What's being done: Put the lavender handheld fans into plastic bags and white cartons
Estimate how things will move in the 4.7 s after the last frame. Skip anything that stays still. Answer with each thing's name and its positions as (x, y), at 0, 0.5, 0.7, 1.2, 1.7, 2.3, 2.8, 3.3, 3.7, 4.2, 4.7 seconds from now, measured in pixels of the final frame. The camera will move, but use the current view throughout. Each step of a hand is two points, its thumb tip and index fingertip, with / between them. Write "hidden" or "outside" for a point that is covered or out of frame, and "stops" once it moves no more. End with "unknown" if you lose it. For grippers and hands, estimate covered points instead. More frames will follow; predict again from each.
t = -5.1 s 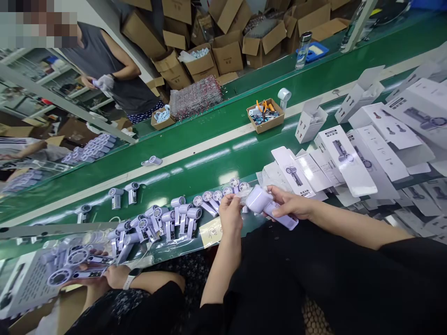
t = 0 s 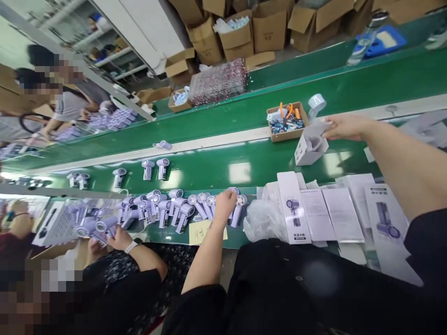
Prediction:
lavender handheld fan: (238, 209) (235, 204) (243, 215) (256, 247) (243, 257) (249, 257) (256, 262) (257, 270) (239, 253) (225, 220) (229, 172)
translucent plastic bag: hidden hidden hidden (242, 224) (233, 223) (245, 220) (248, 228) (256, 250) (241, 246) (226, 219) (230, 171)
white fan carton: (311, 146) (394, 141) stops
white fan carton: hidden hidden hidden hidden hidden hidden hidden hidden (292, 218) (295, 211) (291, 143)
left hand: (240, 191)/(239, 194) (239, 211)/(235, 211) (238, 222)/(243, 217) (237, 221)/(236, 222) (224, 230)/(226, 227) (229, 239)/(233, 237) (246, 246)/(246, 242) (247, 249)/(244, 244) (246, 272)/(240, 214) (212, 211)/(213, 205) (217, 168)/(217, 166)
right hand: (324, 133)/(321, 124) (259, 231)/(261, 219) (238, 220)/(240, 210) (254, 244)/(254, 230) (243, 254)/(244, 240) (249, 250)/(255, 229) (253, 247)/(258, 243) (272, 262)/(283, 276) (248, 248)/(257, 258) (277, 186)/(283, 173) (292, 136)/(281, 129)

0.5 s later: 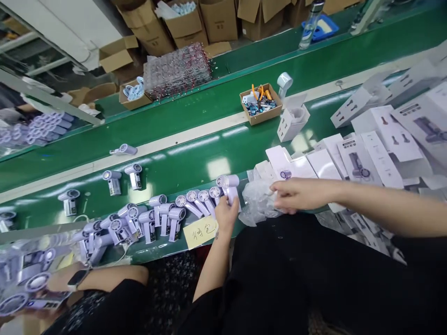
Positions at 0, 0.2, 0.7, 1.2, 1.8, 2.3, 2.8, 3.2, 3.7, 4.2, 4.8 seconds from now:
lavender handheld fan: (230, 191) (246, 194) (269, 216) (258, 232) (264, 229) (271, 232) (278, 233) (260, 221) (230, 203) (223, 152) (281, 112)
translucent plastic bag: hidden hidden (242, 209) (238, 204) (249, 198) (253, 205) (271, 218) (258, 216) (229, 203) (222, 154) (278, 115)
white fan carton: hidden hidden hidden hidden hidden hidden hidden (301, 171) (288, 181) (275, 115) (276, 129)
left hand: (236, 197)/(231, 198) (241, 203)/(243, 199) (236, 207)/(236, 208) (230, 213)/(231, 211) (237, 223)/(240, 219) (256, 222)/(255, 219) (261, 220)/(256, 218) (267, 240)/(246, 190) (212, 199)/(211, 193) (208, 151)/(206, 151) (273, 123)/(269, 120)
right hand: (268, 200)/(264, 192) (242, 200)/(240, 192) (266, 214)/(259, 205) (256, 228)/(252, 217) (261, 223)/(260, 204) (263, 221)/(265, 217) (289, 221)/(302, 230) (268, 212)/(279, 219) (268, 162)/(270, 149) (277, 106)/(265, 101) (280, 120)/(277, 122)

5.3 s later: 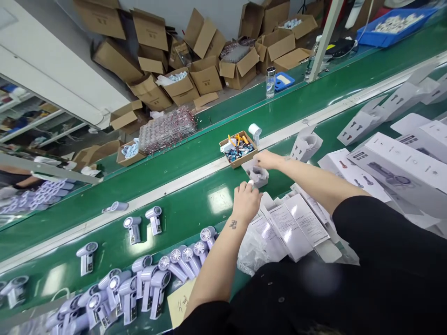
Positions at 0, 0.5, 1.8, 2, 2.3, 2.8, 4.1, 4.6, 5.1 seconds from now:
lavender handheld fan: (210, 238) (214, 243) (265, 281) (268, 272) (273, 276) (254, 272) (241, 177) (268, 171) (261, 166)
translucent plastic bag: hidden hidden (238, 261) (240, 266) (242, 249) (248, 272) (241, 178) (269, 171) (262, 165)
white fan carton: (257, 173) (271, 164) (292, 152) stops
white fan carton: hidden hidden hidden hidden hidden hidden (257, 183) (273, 181) (269, 179)
left hand: (263, 194)/(258, 193) (223, 252)/(217, 259) (231, 265)/(226, 267) (238, 265)/(238, 261) (240, 279)/(244, 275) (233, 276)/(236, 279) (235, 180)/(235, 182) (261, 167)/(265, 163) (261, 163)/(255, 157)
right hand: (258, 165)/(257, 166) (268, 147)/(270, 140) (254, 289)/(254, 273) (254, 282)/(257, 266) (255, 274)/(262, 260) (261, 279)/(272, 280) (253, 164)/(253, 163) (267, 169)/(268, 168) (270, 177)/(259, 161)

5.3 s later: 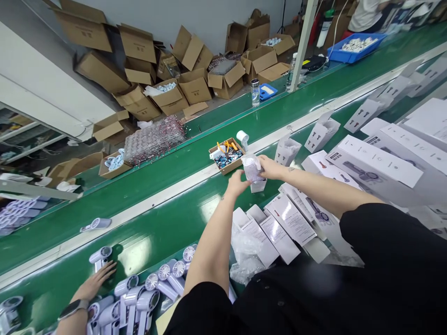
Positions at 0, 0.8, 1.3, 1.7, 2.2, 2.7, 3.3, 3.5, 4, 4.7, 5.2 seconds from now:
lavender handheld fan: hidden (224, 285) (219, 278) (255, 263) outside outside (246, 334) (250, 329) outside outside outside
translucent plastic bag: hidden hidden hidden (244, 277) (230, 288) (222, 292) (220, 286) (227, 287) (228, 285) (231, 283) (229, 319)
white fan carton: (257, 181) (267, 166) (297, 147) stops
left hand: (251, 180)/(245, 171) (218, 288)/(217, 298) (224, 290)/(230, 292) (232, 276)/(234, 273) (222, 309)/(223, 303) (209, 317)/(207, 315) (208, 323)/(208, 302) (218, 319)/(222, 310) (224, 318)/(228, 310) (238, 331)/outside outside/(245, 332)
right hand: (259, 176)/(251, 163) (269, 158)/(264, 150) (215, 277)/(221, 270) (251, 247)/(247, 249) outside/(222, 317) outside/(226, 328) outside/(239, 311) (237, 327)/(240, 300) (239, 333)/(247, 303) (240, 333)/(247, 300) (258, 326)/(262, 325)

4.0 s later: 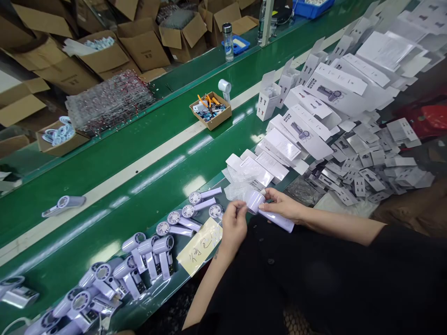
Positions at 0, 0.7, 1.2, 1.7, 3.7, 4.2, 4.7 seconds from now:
lavender handheld fan: (270, 211) (270, 212) (276, 220) (286, 203) (242, 100) (242, 103) hidden
translucent plastic bag: (242, 188) (245, 187) (249, 208) (285, 198) (242, 100) (242, 103) hidden
white fan carton: hidden hidden hidden hidden hidden (235, 136) (237, 124)
left hand: (245, 208)/(246, 204) (257, 213)/(261, 213) (266, 210)/(263, 209) (290, 219)/(274, 176) (243, 99)/(239, 100) (236, 115)/(232, 118) (231, 124)/(231, 125)
right hand: (260, 206)/(259, 197) (260, 207)/(259, 195) (270, 208)/(273, 207) (292, 183)/(295, 187) unknown

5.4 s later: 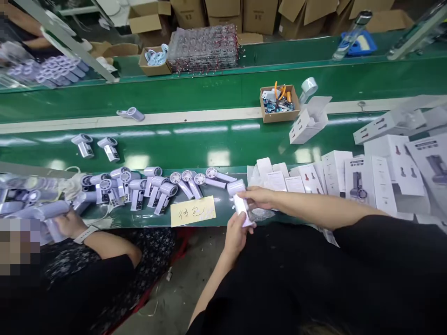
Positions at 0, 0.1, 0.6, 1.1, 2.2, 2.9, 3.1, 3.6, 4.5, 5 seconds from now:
lavender handheld fan: (240, 202) (246, 195) (275, 225) (263, 227) (274, 221) (285, 229) (289, 231) (312, 229) (269, 133) (286, 119)
translucent plastic bag: hidden (244, 214) (254, 206) (255, 196) (264, 191) (277, 191) (289, 202) (318, 229) (284, 128) (295, 114)
white fan carton: hidden hidden hidden hidden hidden hidden hidden hidden (341, 113) (296, 130)
left hand: (237, 210)/(244, 211) (238, 208)/(243, 209) (245, 204)/(244, 207) (241, 219)/(240, 211) (251, 213)/(255, 211) (274, 211)/(271, 202) (279, 218)/(276, 207) (317, 246)/(320, 216) (277, 122)/(263, 124) (291, 112)/(283, 112)
right hand: (238, 193)/(241, 195) (243, 185)/(243, 190) (273, 216)/(270, 213) (263, 225)/(255, 218) (268, 210)/(273, 207) (287, 217)/(289, 221) (308, 231)/(305, 232) (332, 226)/(320, 228) (350, 108)/(346, 107) (302, 126)/(299, 117)

